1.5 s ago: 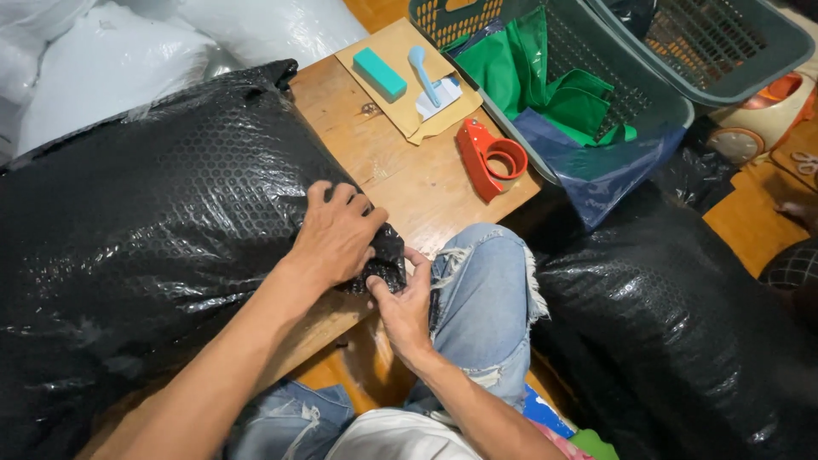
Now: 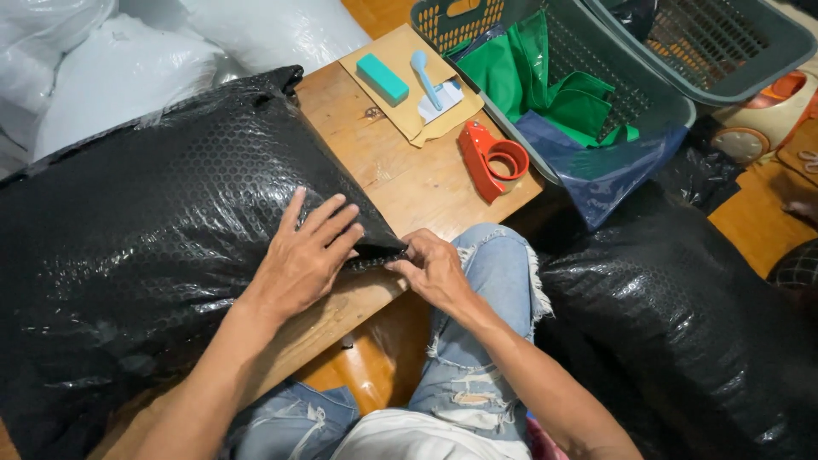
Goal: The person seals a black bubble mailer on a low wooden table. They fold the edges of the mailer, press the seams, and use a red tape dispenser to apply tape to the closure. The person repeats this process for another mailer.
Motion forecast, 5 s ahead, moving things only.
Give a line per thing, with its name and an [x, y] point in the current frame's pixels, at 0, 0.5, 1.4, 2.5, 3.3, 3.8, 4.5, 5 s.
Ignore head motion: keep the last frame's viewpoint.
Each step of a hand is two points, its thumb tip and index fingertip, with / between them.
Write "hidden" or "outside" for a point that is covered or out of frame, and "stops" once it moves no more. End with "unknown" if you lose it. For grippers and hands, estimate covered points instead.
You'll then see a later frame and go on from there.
left hand: [355, 248]/[356, 228] [333, 252]/[331, 241] [336, 264]/[338, 251] [345, 265]/[345, 270] [340, 256]/[344, 262] [360, 257]/[350, 244] [342, 256]/[337, 246] [338, 279]/[339, 251]
right hand: [393, 267]/[409, 264] [365, 251]/[375, 252] [366, 255]/[377, 235] [373, 239]/[373, 225] [381, 254]/[391, 250] [385, 253]/[410, 249] [384, 261]/[392, 251] [383, 272]/[395, 263]

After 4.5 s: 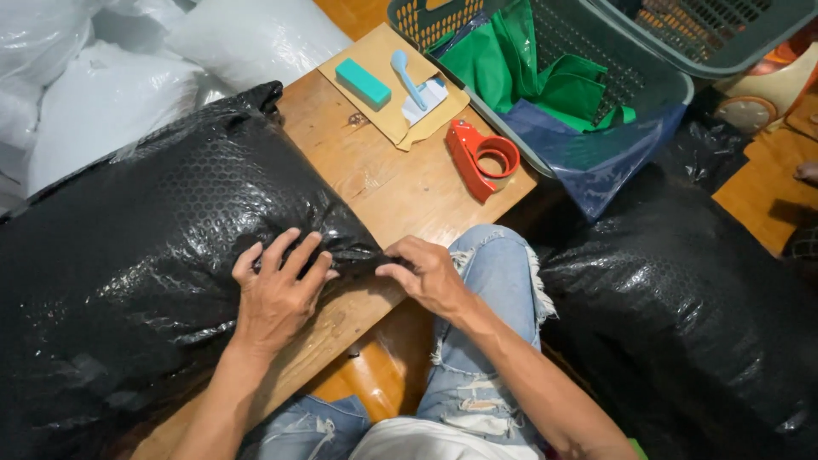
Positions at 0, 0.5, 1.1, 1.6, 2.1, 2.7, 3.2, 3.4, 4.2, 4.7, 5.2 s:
left hand: [333, 268]/[327, 259] [331, 292]/[329, 264] [333, 281]/[335, 276] [364, 267]/[370, 260] [360, 264]/[364, 255] [333, 291]/[330, 268] [331, 284]/[339, 270] [337, 283]/[338, 271] [354, 274]/[350, 269] [359, 271]/[350, 277] [361, 266]/[349, 277]
right hand: [377, 269]/[386, 257] [379, 278]/[391, 268] [380, 270]/[385, 259] [385, 271]/[390, 262] [380, 268]/[382, 261] [384, 267]/[388, 263] [382, 273]/[385, 260] [388, 253]/[386, 261] [378, 281]/[385, 254] [376, 271]/[386, 265] [380, 268]/[378, 262]

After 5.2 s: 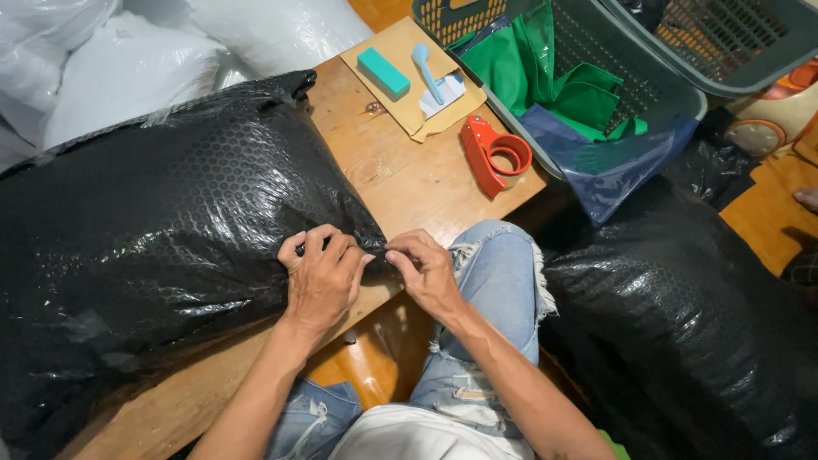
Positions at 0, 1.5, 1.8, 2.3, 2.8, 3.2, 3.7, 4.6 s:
large black bubble mailer: [156, 227] [157, 221] [157, 222] [162, 222] [173, 218] [166, 225] [162, 236] [153, 240]
left hand: [371, 250]/[358, 259] [370, 296]/[373, 292] [371, 297]/[374, 290] [371, 294]/[374, 289] [379, 271]/[371, 276] [377, 261]/[372, 259] [375, 254]/[375, 249] [126, 301]/[39, 285]
right hand: [388, 254]/[386, 248] [380, 265]/[380, 250] [383, 264]/[392, 255] [378, 268]/[381, 263] [388, 286]/[400, 266] [388, 262]/[398, 265] [382, 264]/[381, 259] [375, 285]/[376, 286]

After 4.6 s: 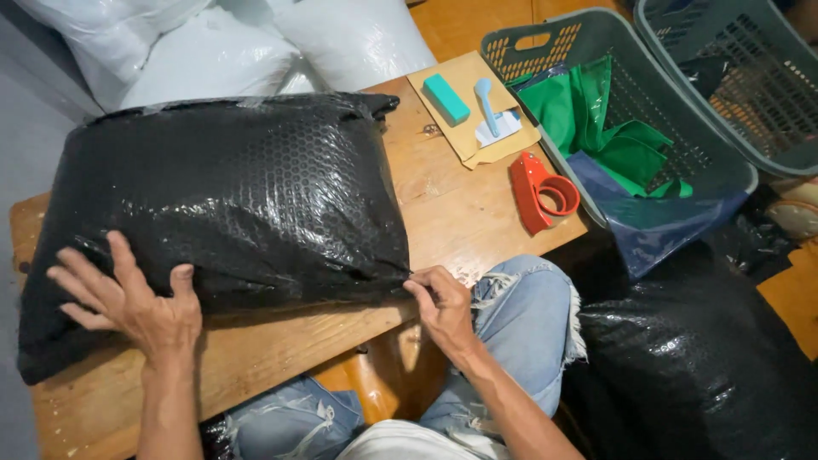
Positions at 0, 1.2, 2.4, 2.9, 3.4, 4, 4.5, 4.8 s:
large black bubble mailer: [224, 208] [207, 208] [211, 202] [212, 202] [214, 203] [226, 201] [232, 197] [232, 207]
left hand: [187, 259]/[115, 232] [407, 278]/[408, 265] [402, 273]/[403, 277] [401, 270]/[401, 275] [407, 273]/[416, 272] [404, 289]/[403, 287] [415, 271]/[403, 287] [426, 265]/[403, 285]
right hand: [412, 286]/[412, 287] [407, 285]/[419, 274] [416, 276]/[410, 280] [408, 282]/[410, 277] [406, 282]/[412, 288] [413, 290]/[420, 292] [411, 288]/[416, 288] [491, 241]/[516, 229]

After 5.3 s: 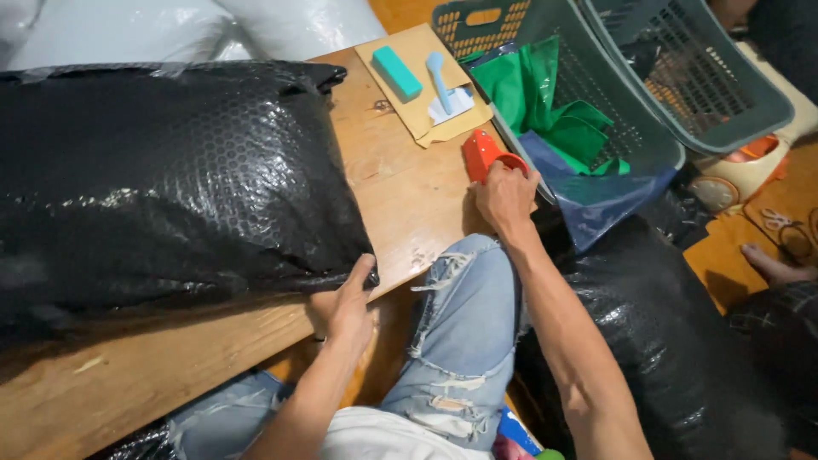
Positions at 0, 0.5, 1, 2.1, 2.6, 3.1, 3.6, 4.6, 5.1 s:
red tape dispenser: [493, 164] [418, 298] [332, 384] [317, 393] [332, 392] [336, 383] [343, 376] [357, 387] [496, 181]
left hand: [372, 257]/[351, 271] [364, 268]/[374, 281] [242, 359]/[320, 328] [274, 359]/[280, 327] [222, 355]/[277, 322] [201, 360]/[277, 317] [231, 361]/[277, 319] [322, 372]/[323, 343] [293, 371]/[257, 326]
right hand: [475, 183]/[493, 175] [437, 307]/[438, 295] [370, 403]/[364, 385] [339, 439]/[345, 405] [348, 439]/[348, 409] [346, 434]/[344, 402] [349, 427]/[346, 400] [353, 433]/[353, 415] [477, 203]/[504, 186]

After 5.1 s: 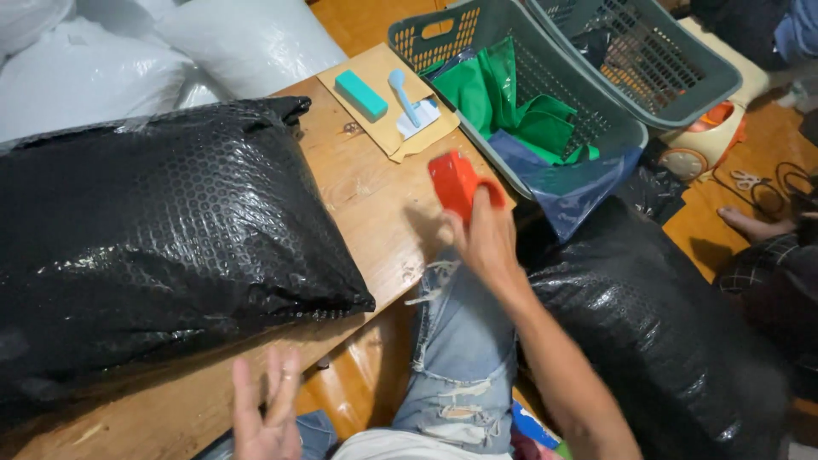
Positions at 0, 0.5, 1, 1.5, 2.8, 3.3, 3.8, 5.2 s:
large black bubble mailer: [151, 236] [151, 236] [151, 236] [151, 236] [151, 236] [151, 236] [151, 236] [120, 239]
red tape dispenser: [463, 189] [454, 174] [458, 184] stops
piece of clear tape: [289, 373] [314, 352] [311, 355] [313, 361] [317, 371] [306, 372] [306, 360] [334, 277]
left hand: [288, 407]/[245, 366] [215, 457]/[286, 339] outside/[274, 347] outside/[272, 358] [311, 385]/[304, 373] [298, 378]/[278, 355] [284, 373]/[290, 348] [329, 276]/[338, 254]
right hand: [448, 212]/[472, 193] [447, 187]/[467, 179] [327, 365]/[308, 357] [324, 369]/[320, 363] [335, 370]/[335, 331] [324, 374]/[325, 356] [334, 374]/[326, 354] [354, 293]/[362, 283]

